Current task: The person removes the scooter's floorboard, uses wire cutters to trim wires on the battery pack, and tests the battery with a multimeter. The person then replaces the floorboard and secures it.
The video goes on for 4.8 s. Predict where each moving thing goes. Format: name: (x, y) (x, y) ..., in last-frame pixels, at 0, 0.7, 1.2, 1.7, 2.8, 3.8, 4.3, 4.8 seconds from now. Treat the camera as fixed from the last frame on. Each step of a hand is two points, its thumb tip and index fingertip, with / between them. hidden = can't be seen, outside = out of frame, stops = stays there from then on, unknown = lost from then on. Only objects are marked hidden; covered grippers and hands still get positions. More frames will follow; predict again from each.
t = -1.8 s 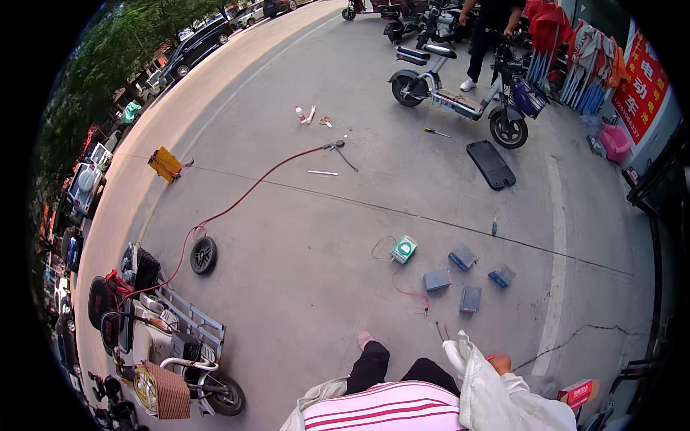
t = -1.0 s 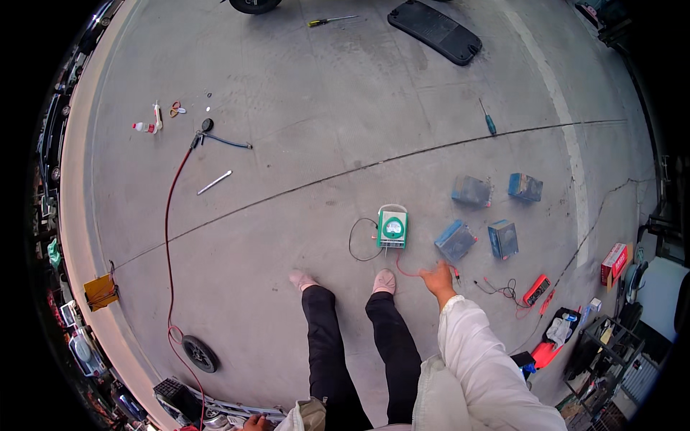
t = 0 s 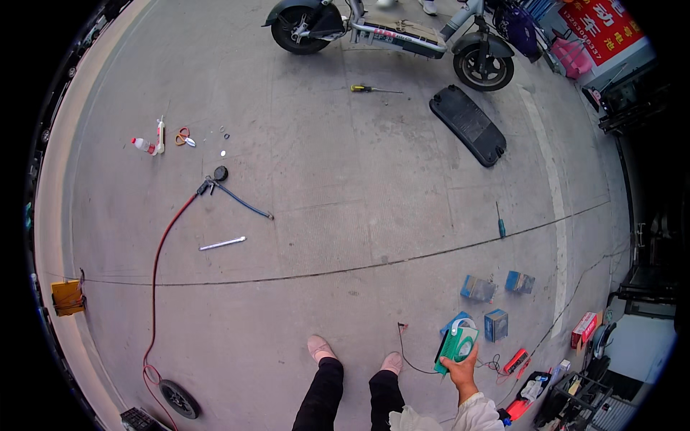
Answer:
green and white battery tester: (457, 345) (498, 110) (405, 29) (330, 65) (318, 68) stops
scissors with red and orange handles: (184, 138) (184, 138) (184, 138) (184, 138) (215, 110) (365, 74) (366, 105) (366, 88)
red test probe with lead: (436, 299) (377, 151) hidden hidden hidden hidden hidden hidden
left hand: outside (156, 295)/(163, 304) (151, 176)/(154, 183) (190, 145)/(190, 151) (215, 106)/(213, 107) outside outside outside
right hand: (445, 358)/(478, 339) (481, 139)/(523, 140) (391, 47)/(431, 40) (326, 76)/(343, 60) (275, 58)/(276, 52) (362, 78)/(367, 74) (363, 114)/(366, 108) (364, 98)/(368, 91)

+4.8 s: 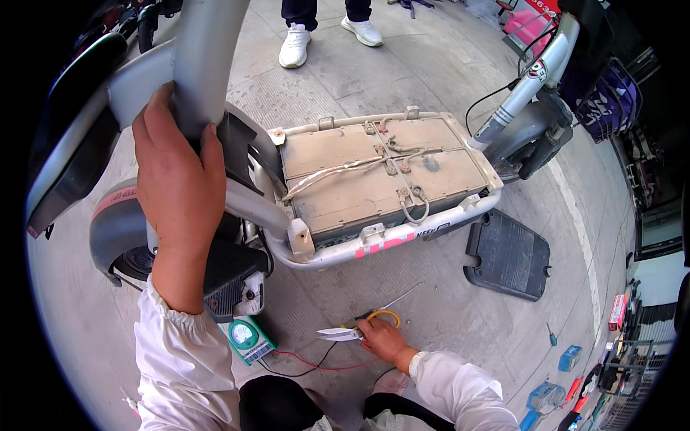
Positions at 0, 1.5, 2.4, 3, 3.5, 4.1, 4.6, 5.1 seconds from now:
scissors with red and orange handles: (361, 331) (469, 158) (463, 206) (498, 177) (453, 129) (433, 114) (436, 139) (438, 142)
left hand: (202, 124)/(173, 83) (197, 142)/(158, 103) (381, 202)/(382, 185) (414, 199)/(408, 191) (365, 191)/(346, 162) (366, 196)/(335, 167) (362, 195)/(334, 167) (355, 191)/(327, 166)
right hand: (364, 341)/(364, 327) (480, 183)/(458, 155) (455, 231)/(460, 194) (494, 202)/(497, 165) (455, 145)/(449, 119) (441, 125)/(429, 109) (434, 153)/(431, 129) (433, 158)/(433, 130)

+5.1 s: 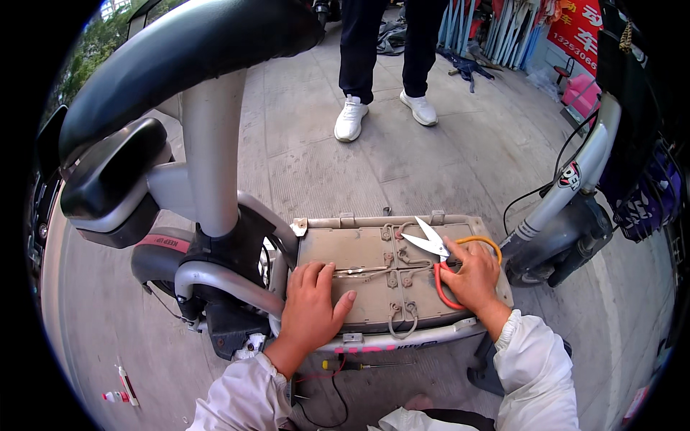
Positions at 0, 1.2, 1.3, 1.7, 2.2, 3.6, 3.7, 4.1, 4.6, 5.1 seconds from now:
scissors with red and orange handles: (447, 254) (431, 218) (420, 214) (417, 209) (423, 213) (465, 251) (471, 273) (478, 295) (472, 278) (430, 229)
left hand: (348, 294)/(330, 265) (351, 298)/(334, 270) (350, 299)/(332, 270) (347, 297)/(331, 269) (349, 299)/(329, 269) (369, 249)/(370, 236) (376, 237)/(375, 228) (374, 238)/(368, 238) (369, 237)/(373, 234) (357, 264)/(359, 243)
right hand: (442, 268)/(447, 239) (442, 228)/(435, 219) (438, 225)/(432, 214) (435, 218)/(428, 207) (440, 222)/(431, 213) (453, 272)/(465, 237) (457, 293)/(473, 256) (460, 305)/(485, 276) (462, 294)/(470, 260) (439, 239)/(430, 229)

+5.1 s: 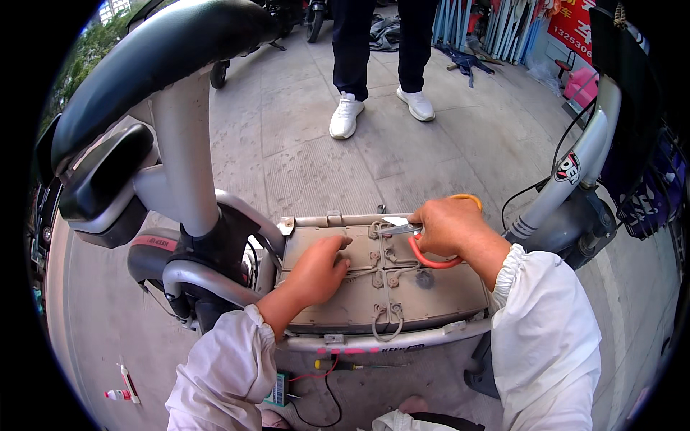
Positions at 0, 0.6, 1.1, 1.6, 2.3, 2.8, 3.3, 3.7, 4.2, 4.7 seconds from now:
scissors with red and orange handles: (420, 227) (412, 221) (424, 261) (433, 271) (431, 241) (437, 240) (475, 251) (448, 281) (425, 255) (439, 305)
left hand: (345, 263)/(347, 242) (322, 319)/(320, 294) (322, 313)/(315, 289) (322, 314)/(313, 287) (326, 317)/(314, 288) (323, 317)/(311, 287) stops
right hand: (430, 238)/(421, 228) (420, 236)/(421, 225) (407, 273)/(420, 249) (415, 284)/(420, 254) (430, 256)/(419, 241) (435, 259)/(418, 238) (457, 276)/(457, 243) (448, 304)/(428, 276) (433, 264)/(409, 258) (430, 324)/(428, 295)

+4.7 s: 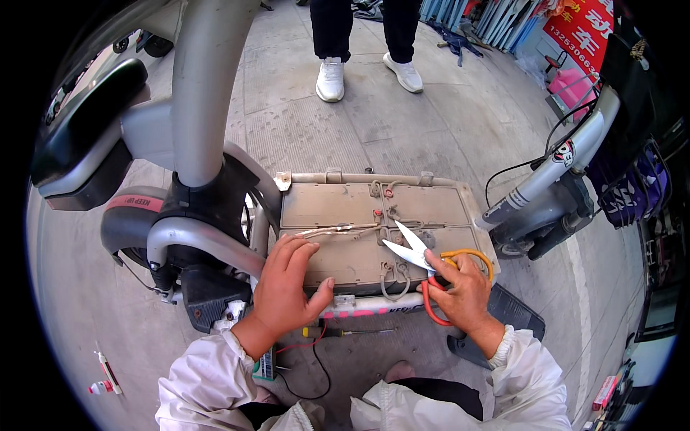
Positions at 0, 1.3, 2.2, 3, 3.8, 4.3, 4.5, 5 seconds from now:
scissors with red and orange handles: (434, 268) (448, 225) (462, 284) (470, 292) (455, 368) stops
left hand: (324, 282)/(316, 247) (330, 284)/(319, 249) (326, 283)/(316, 249) (354, 292)/(348, 254) (368, 263)/(388, 247) (368, 273)/(391, 252) (360, 237)/(383, 220) (359, 223)/(380, 210)
right hand: (430, 286)/(429, 257) (453, 236)/(436, 222) (461, 300)/(459, 271) (458, 307)/(466, 278) (432, 398)/(435, 397) (482, 317)/(483, 308) (466, 259)/(467, 249) (461, 256)/(461, 247)

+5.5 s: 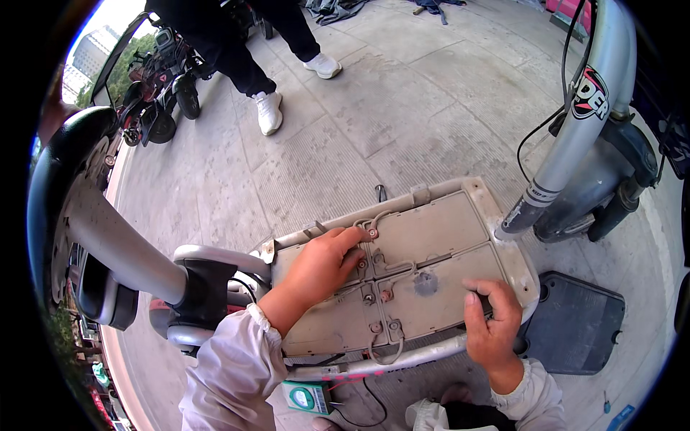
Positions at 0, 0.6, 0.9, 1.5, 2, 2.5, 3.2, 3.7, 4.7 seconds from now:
green and white battery tester: (307, 397) (307, 397) (307, 397) (307, 397) (307, 397) (307, 397) (315, 401) (265, 409) (319, 295)
red test probe with lead: hidden hidden hidden hidden hidden (337, 367) (337, 367) (412, 385) (633, 296)
left hand: (360, 257)/(369, 238) (347, 270)/(365, 249) (345, 276)/(361, 245) (363, 356)/(380, 326) (364, 356)/(369, 324) (282, 411)/(289, 419) (307, 403)/(322, 393) (248, 426)/(249, 372) (305, 312)/(294, 280)
right hand: (470, 297)/(470, 285) (467, 301)/(467, 289) (467, 296)/(465, 287) (404, 348)/(393, 328) (387, 331)/(388, 295) (341, 392)/(333, 374) (339, 421)/(341, 397) (446, 410)/(452, 400) (653, 270)/(636, 297)

